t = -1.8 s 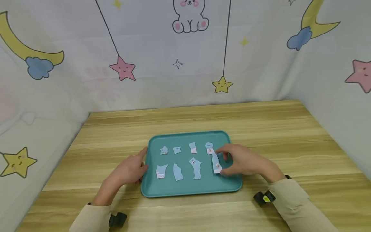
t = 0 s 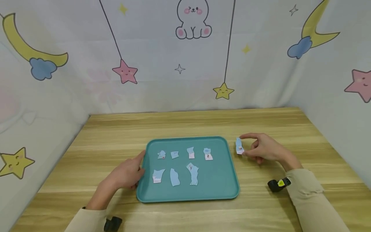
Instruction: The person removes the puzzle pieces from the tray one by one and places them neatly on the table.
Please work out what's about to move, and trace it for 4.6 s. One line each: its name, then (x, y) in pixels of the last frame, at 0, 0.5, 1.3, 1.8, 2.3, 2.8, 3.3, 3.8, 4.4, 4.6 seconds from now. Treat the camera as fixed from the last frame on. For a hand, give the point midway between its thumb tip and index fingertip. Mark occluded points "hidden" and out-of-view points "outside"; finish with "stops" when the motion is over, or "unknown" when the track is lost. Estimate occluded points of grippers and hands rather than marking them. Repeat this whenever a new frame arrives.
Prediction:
right hand: (237, 146) (237, 143) (235, 141) (234, 142) (235, 140) (225, 139) (208, 156) (198, 169) (194, 173) (193, 175)

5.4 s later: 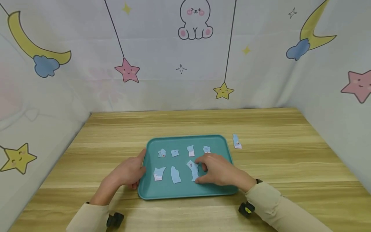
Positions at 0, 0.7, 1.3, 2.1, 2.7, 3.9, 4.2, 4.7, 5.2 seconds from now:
bent light-blue puzzle piece with red mark: (194, 170) (197, 167) (207, 155) (219, 145) (232, 138) (251, 140) stops
right hand: (193, 172) (196, 167) (205, 157) (217, 148) (229, 141) (248, 141) stops

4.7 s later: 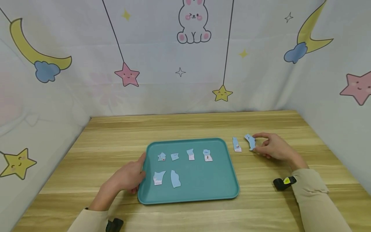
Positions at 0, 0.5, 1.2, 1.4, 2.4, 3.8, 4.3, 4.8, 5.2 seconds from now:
right hand: (248, 142) (248, 143) (247, 132) (241, 131) (180, 170) (171, 177) stops

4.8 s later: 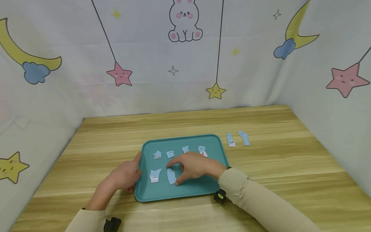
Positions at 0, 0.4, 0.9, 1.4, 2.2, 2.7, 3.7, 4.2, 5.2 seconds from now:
plain light-blue tapered puzzle piece: (171, 176) (172, 176) (173, 175) (180, 166) (206, 148) (217, 144) (233, 137) (241, 136) (256, 134)
right hand: (168, 175) (169, 175) (169, 174) (176, 164) (202, 147) (213, 144) (230, 137) (237, 135) (251, 133)

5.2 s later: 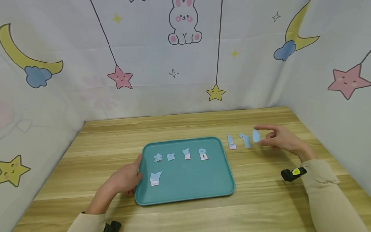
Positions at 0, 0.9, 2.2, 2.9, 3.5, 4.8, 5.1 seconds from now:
right hand: (251, 135) (256, 136) (255, 136) (212, 142) (170, 167) (154, 178) (156, 176)

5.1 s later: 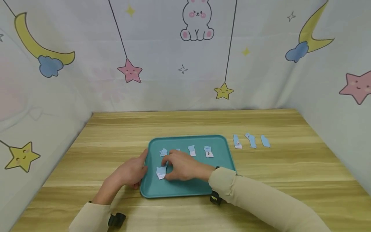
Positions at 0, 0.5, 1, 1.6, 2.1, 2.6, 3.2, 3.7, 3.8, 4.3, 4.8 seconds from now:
wide light-blue puzzle piece with pink edge: (161, 172) (167, 169) (177, 162) (190, 157) (204, 150) (224, 144) (238, 141) (253, 137) (256, 137) (270, 135) (275, 137)
left hand: (145, 156) (145, 156) (145, 157) (145, 157) (146, 157) (146, 157) (145, 156) (145, 160) (145, 161) (145, 164) (145, 165)
right hand: (162, 171) (167, 167) (177, 161) (189, 155) (203, 149) (223, 143) (236, 142) (250, 139) (253, 138) (267, 135) (273, 137)

